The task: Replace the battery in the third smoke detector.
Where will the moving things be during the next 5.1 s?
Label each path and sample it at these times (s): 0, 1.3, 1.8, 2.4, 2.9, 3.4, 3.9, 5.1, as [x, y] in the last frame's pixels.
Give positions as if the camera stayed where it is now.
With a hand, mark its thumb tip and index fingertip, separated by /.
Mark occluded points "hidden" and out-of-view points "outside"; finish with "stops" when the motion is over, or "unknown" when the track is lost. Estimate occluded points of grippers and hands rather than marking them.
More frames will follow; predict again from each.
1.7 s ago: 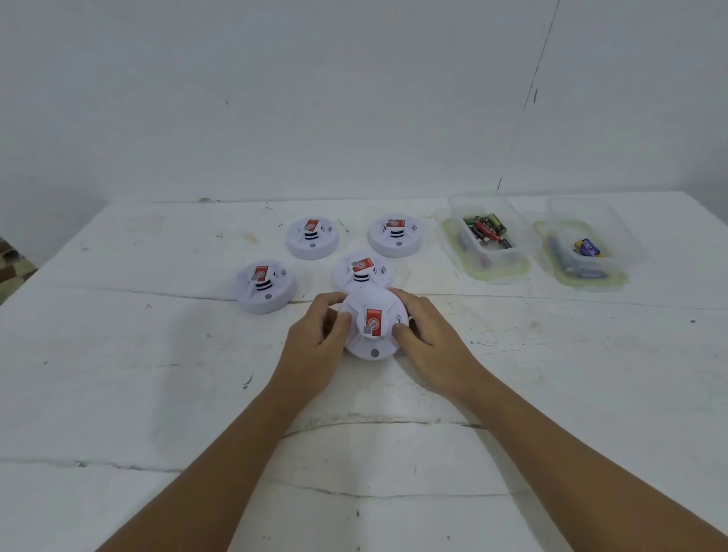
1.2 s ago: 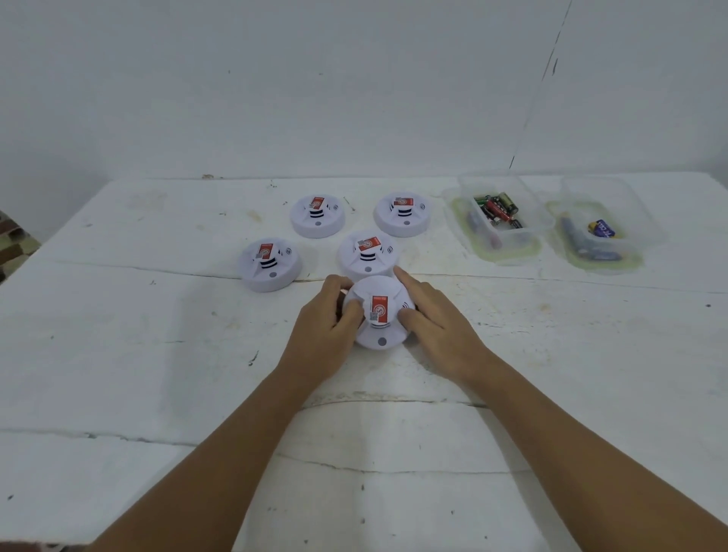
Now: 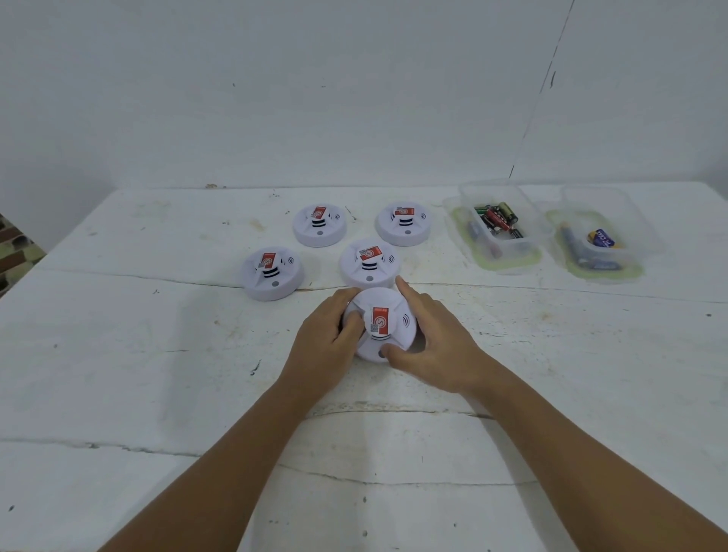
right hand: [382, 348]/[384, 280] [381, 348]/[389, 277] [382, 346]/[390, 280] [381, 348]/[385, 283] [379, 346]/[385, 285] [393, 324]/[382, 288] stops

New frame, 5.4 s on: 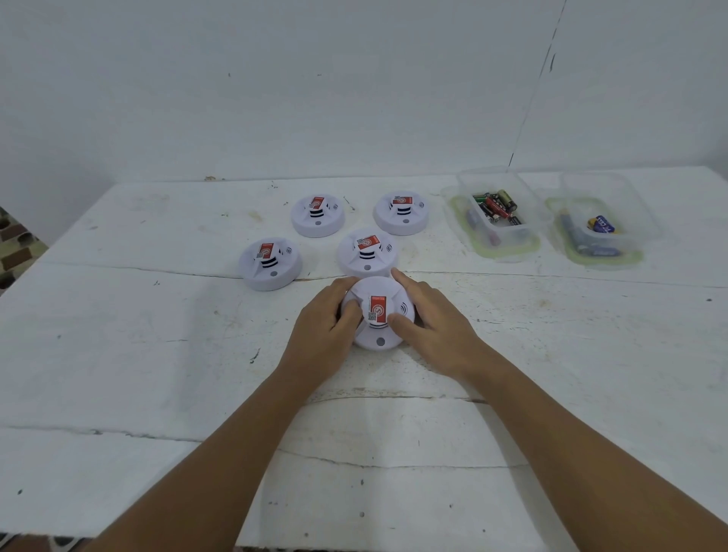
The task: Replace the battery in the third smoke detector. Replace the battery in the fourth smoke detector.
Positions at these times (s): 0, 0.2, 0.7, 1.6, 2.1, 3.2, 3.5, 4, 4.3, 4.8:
white round smoke detector: [379, 313] [378, 313] [379, 313] [367, 301] [252, 211] [243, 220] [236, 217] stops
white round smoke detector: [317, 214] [317, 214] [317, 214] [317, 214] [317, 214] [309, 212] [301, 194] [303, 208] [324, 254] [348, 286]
white mounting plate: hidden hidden hidden hidden hidden hidden hidden [264, 187] [303, 241] [340, 274]
left hand: [352, 297]/[368, 279] [351, 297]/[369, 280] [352, 297]/[370, 279] [336, 283]/[353, 270] [220, 201]/[233, 197] [216, 204]/[209, 199] [232, 176]/[234, 172] [270, 174]/[296, 199] [296, 218]/[304, 251] [334, 254]/[369, 259]
right hand: [390, 311]/[384, 278] [391, 313]/[384, 280] [391, 313]/[385, 280] [374, 298]/[381, 252] [266, 204]/[278, 184] [302, 232]/[304, 203] [287, 206]/[300, 180] [303, 169]/[295, 192] [357, 220]/[319, 237] [371, 236]/[346, 251]

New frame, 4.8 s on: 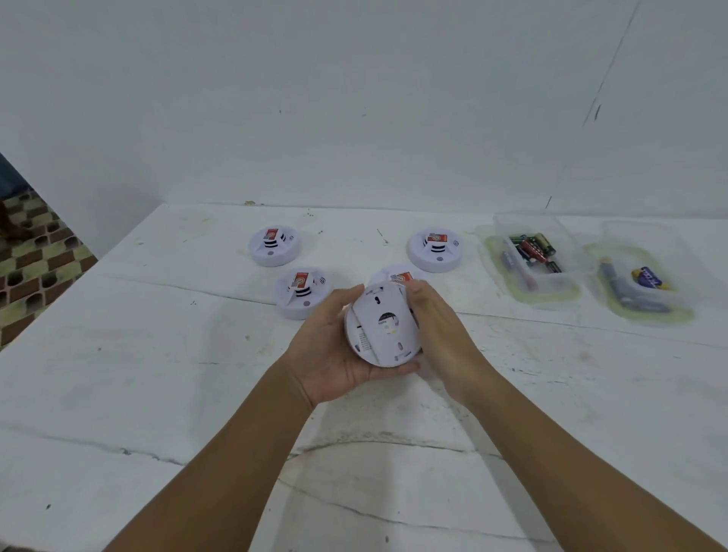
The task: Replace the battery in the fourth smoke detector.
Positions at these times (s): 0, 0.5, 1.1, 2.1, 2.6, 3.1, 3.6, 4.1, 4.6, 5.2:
white round smoke detector: [383, 326] [381, 306] [388, 319] [379, 296] [428, 304] [445, 322] [446, 328] [445, 331] [446, 332] [433, 296]
white mounting plate: [387, 323] [384, 301] [391, 314] [446, 315] [452, 365] stops
bunch of black batteries: hidden hidden hidden [372, 279] [419, 290] [441, 307] [443, 312] [448, 317] [445, 314] [440, 283]
left hand: [372, 293]/[406, 299] [366, 272]/[394, 276] [374, 273]/[411, 286] [364, 257]/[389, 262] [418, 273]/[444, 271] [436, 288]/[461, 289] [438, 293]/[468, 304] [438, 297]/[466, 307] [445, 301]/[466, 311] [438, 246]/[461, 253]
right hand: [410, 278]/[383, 290] [374, 317]/[394, 278] [378, 335]/[398, 291] [436, 338]/[464, 311] [469, 307]/[477, 292] [446, 323]/[462, 303] [441, 328]/[458, 309] [443, 311]/[467, 304] [470, 304]/[462, 302] [443, 282]/[450, 266]

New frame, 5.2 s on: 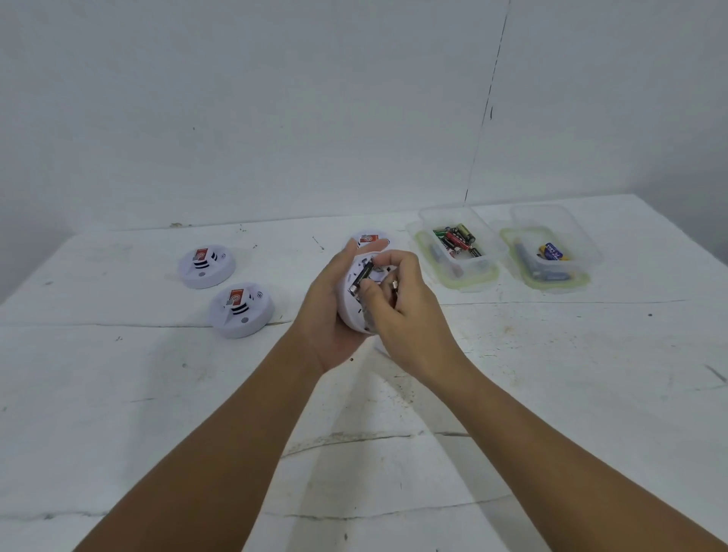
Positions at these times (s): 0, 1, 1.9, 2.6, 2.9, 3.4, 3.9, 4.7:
white round smoke detector: [364, 293] [335, 291] [354, 290] [462, 252] [485, 246] [486, 246] [452, 246] [421, 256]
bunch of black batteries: [366, 279] [330, 276] [365, 284] [528, 230] [541, 236] [544, 252] stops
left hand: [360, 245]/[385, 249] [336, 253]/[356, 257] [352, 255]/[371, 256] [457, 217]/[473, 228] [481, 211]/[502, 217] [477, 210]/[501, 215] [442, 210]/[463, 216] [407, 223]/[428, 227]
right hand: [368, 278]/[373, 262] [326, 288]/[335, 275] [350, 281]/[359, 275] [526, 236]/[523, 235] [544, 242]/[540, 246] [563, 229]/[546, 211] [540, 231]/[559, 193] [486, 240]/[485, 238]

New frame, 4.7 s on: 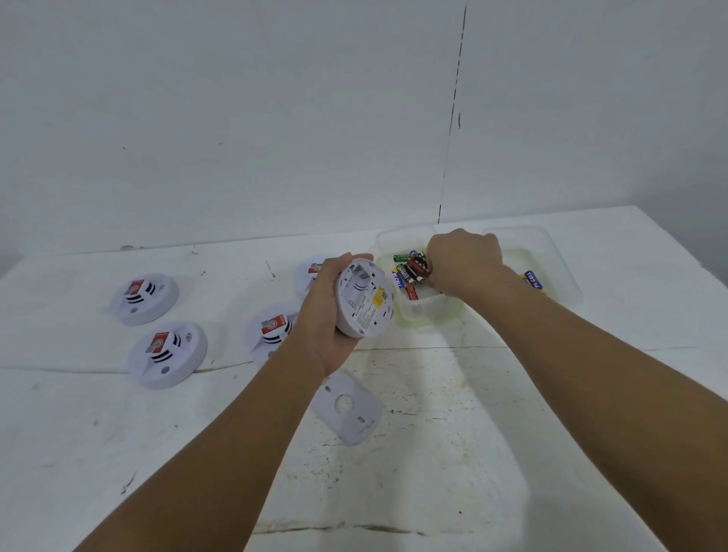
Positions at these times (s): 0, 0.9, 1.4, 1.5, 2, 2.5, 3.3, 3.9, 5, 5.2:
white round smoke detector: [364, 297] [356, 298] [340, 298] [335, 301] [292, 332] [259, 352] [252, 356] [255, 353] [250, 348] [248, 346]
black and red batteries: hidden [413, 276] [402, 251] [388, 240] [304, 310] [263, 326] [240, 350] [249, 345] [246, 338] [242, 338]
left hand: [348, 260]/[372, 264] [343, 259]/[365, 264] [324, 259]/[350, 264] [319, 261]/[345, 267] [279, 292]/[311, 288] [244, 309]/[276, 306] [236, 312]/[272, 307] [242, 312]/[275, 303] [234, 303]/[267, 299] [231, 302]/[264, 296]
right hand: [449, 271]/[446, 271] [418, 285]/[417, 277] [407, 264]/[403, 251] [390, 251]/[386, 237] [302, 310]/[306, 299] [266, 324]/[269, 301] [252, 335]/[251, 329] [250, 351]/[264, 325] [245, 339]/[257, 312] [235, 338]/[255, 315]

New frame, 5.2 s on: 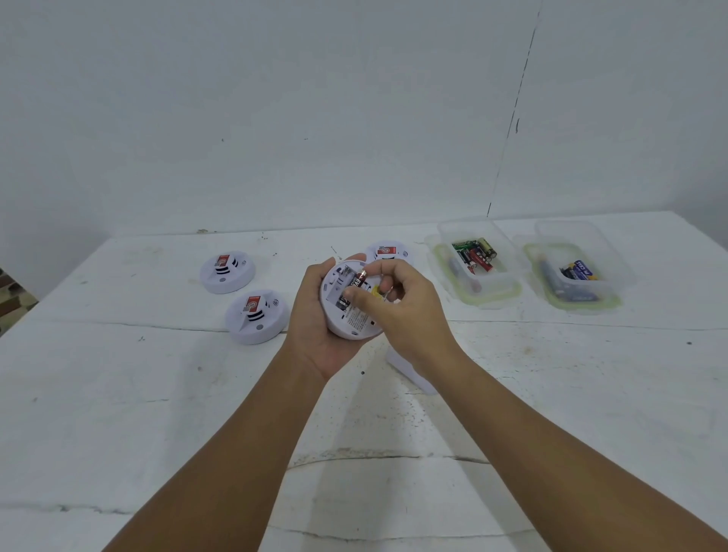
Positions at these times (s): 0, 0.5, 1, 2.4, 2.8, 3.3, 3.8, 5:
white round smoke detector: [351, 299] [348, 301] [349, 304] [362, 295] [362, 293] [402, 266] [435, 265] [430, 270]
black and red batteries: [353, 289] [348, 292] [344, 291] [358, 288] [361, 286] [395, 257] [430, 256] [425, 261]
left hand: [341, 261]/[366, 258] [337, 265]/[363, 261] [339, 269]/[374, 271] [362, 259]/[377, 258] [366, 257]/[380, 261] [392, 230]/[409, 236] [424, 230]/[443, 237] [420, 233]/[439, 242]
right hand: [349, 288]/[362, 271] [343, 288]/[360, 269] [338, 292]/[356, 269] [365, 277]/[374, 291] [373, 283]/[364, 288] [458, 246]/[447, 246] [489, 253]/[476, 254] [478, 259]/[480, 255]

